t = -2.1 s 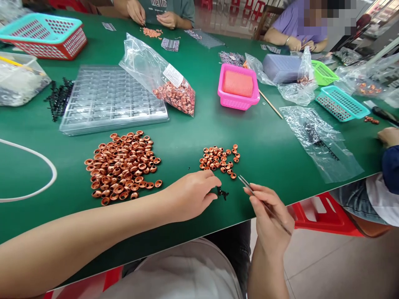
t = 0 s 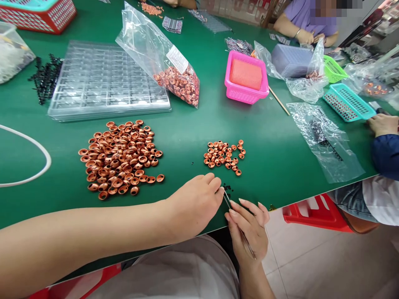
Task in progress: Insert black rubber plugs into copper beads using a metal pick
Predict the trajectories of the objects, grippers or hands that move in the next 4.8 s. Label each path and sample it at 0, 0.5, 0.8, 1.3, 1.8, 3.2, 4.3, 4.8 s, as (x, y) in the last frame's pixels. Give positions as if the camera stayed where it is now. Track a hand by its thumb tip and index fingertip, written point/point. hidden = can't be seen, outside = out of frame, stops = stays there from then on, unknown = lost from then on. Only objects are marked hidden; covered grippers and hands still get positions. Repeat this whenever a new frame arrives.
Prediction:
metal tweezers: (239, 224) (239, 226) (240, 226) (256, 224) (246, 220) (251, 223) (254, 232) (266, 194)
left hand: (213, 203)/(217, 197) (211, 191)/(218, 190) (212, 188)/(219, 187) (219, 187)/(221, 190) (226, 186)/(226, 189) (223, 182)/(227, 184) (221, 183)/(224, 184) (219, 183)/(228, 187)
right hand: (230, 215)/(229, 215) (233, 220)/(231, 220) (233, 219)/(229, 219) (246, 214)/(246, 214) (237, 211)/(237, 210) (242, 212)/(243, 211) (244, 219)/(244, 220) (260, 188)/(256, 179)

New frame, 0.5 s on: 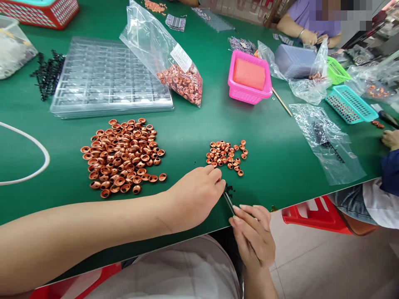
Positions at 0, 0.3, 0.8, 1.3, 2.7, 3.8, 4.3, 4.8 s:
metal tweezers: (241, 226) (241, 226) (257, 225) (248, 221) (253, 223) (256, 232) (268, 195) (258, 170)
left hand: (213, 191)/(219, 189) (214, 187)/(221, 187) (221, 187)/(223, 190) (228, 186)/(228, 189) (225, 182)/(229, 184) (223, 183)/(226, 184) (222, 182)/(230, 187) (219, 170)/(224, 175)
right hand: (234, 220)/(233, 220) (235, 219)/(231, 219) (248, 214)/(248, 214) (238, 211)/(239, 210) (244, 212)/(245, 212) (246, 220)/(246, 220) (261, 189)/(259, 179) (253, 189)/(242, 176)

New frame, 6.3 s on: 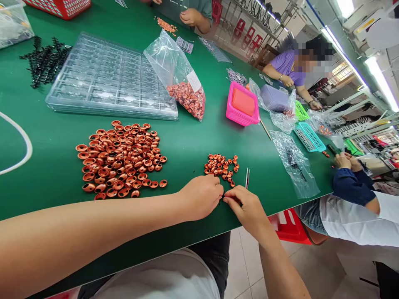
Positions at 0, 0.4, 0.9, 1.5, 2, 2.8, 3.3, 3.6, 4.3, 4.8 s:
bunch of small black rubber plugs: (222, 197) (223, 197) (224, 196) hidden hidden hidden (213, 236) (212, 258) (205, 201) (204, 200)
left hand: (220, 193)/(218, 198) (222, 194)/(224, 202) outside/(198, 293) (231, 233)/(239, 228) (226, 235)/(237, 227) (227, 230)/(233, 232) (224, 222)/(231, 230) (229, 252)/(239, 256) (210, 180)/(227, 180) (216, 194)/(215, 176)
right hand: (228, 195)/(224, 199) (229, 208)/(222, 193) (237, 185)/(222, 183) (224, 190)/(207, 194) (217, 223)/(201, 231) (229, 245)/(211, 254) (236, 220)/(220, 227) (258, 229)/(240, 234) (261, 210)/(249, 197) (237, 213)/(234, 200)

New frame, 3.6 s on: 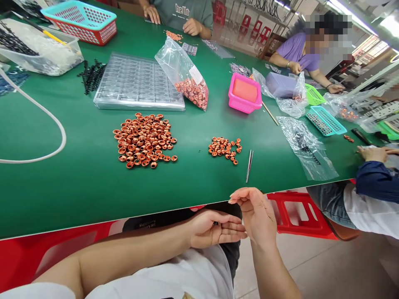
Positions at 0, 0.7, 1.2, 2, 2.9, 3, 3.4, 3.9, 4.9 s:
bunch of small black rubber plugs: (217, 223) (208, 173) (208, 174) (206, 173) (209, 172) (209, 172) (216, 165) hidden hidden
left hand: (232, 219)/(242, 223) (211, 155)/(227, 156) (217, 166)/(218, 155) (204, 154)/(220, 152) (207, 156)/(221, 153) (207, 156)/(220, 153) (212, 153)/(220, 148) (225, 153)/(231, 149) (241, 167)/(242, 158)
right hand: (253, 191)/(238, 197) (256, 176)/(246, 167) (235, 179)/(232, 169) (223, 177)/(219, 171) (228, 172)/(223, 165) (234, 171)/(231, 163) (236, 163)/(232, 154) (242, 161)/(234, 151) (249, 164)/(241, 153)

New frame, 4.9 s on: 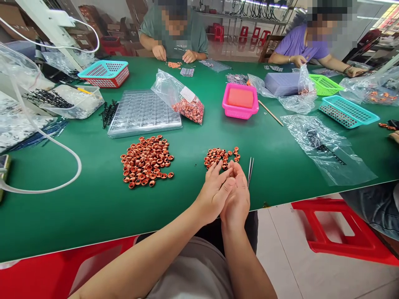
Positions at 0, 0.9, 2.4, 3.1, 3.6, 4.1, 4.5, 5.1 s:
left hand: (233, 179)/(236, 168) (187, 156)/(209, 154) (210, 169)/(217, 157) (183, 154)/(213, 156) (189, 157)/(220, 162) (184, 186)/(194, 178) (192, 172)/(194, 172) (189, 167)/(194, 165)
right hand: (242, 175)/(235, 162) (245, 177)/(238, 164) (244, 186)/(240, 178) (203, 184)/(195, 174) (203, 182)/(200, 182) (231, 186)/(229, 187) (234, 192)/(228, 189) (259, 172)/(248, 167)

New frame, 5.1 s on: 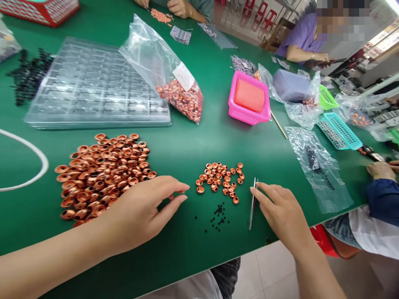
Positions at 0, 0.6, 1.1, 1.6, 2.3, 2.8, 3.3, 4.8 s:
metal tweezers: (253, 203) (251, 206) (292, 234) (248, 236) (256, 254) (250, 249) (243, 247) (244, 247)
copper bead: (200, 189) (200, 189) (194, 202) (186, 217) (194, 221) (201, 223) (200, 219) (201, 216)
left hand: (184, 200)/(189, 193) (192, 196)/(197, 193) (197, 194)/(198, 197) (186, 219)/(192, 215) (188, 257)/(190, 253) (198, 226)/(201, 226) (199, 220)/(209, 216) (200, 219)/(209, 215)
right hand: (264, 200)/(252, 191) (262, 199)/(255, 200) (271, 214)/(272, 212) (241, 233)/(240, 227) (246, 240)/(247, 236) (231, 240)/(232, 238) (226, 241)/(224, 239) (225, 239)/(223, 238)

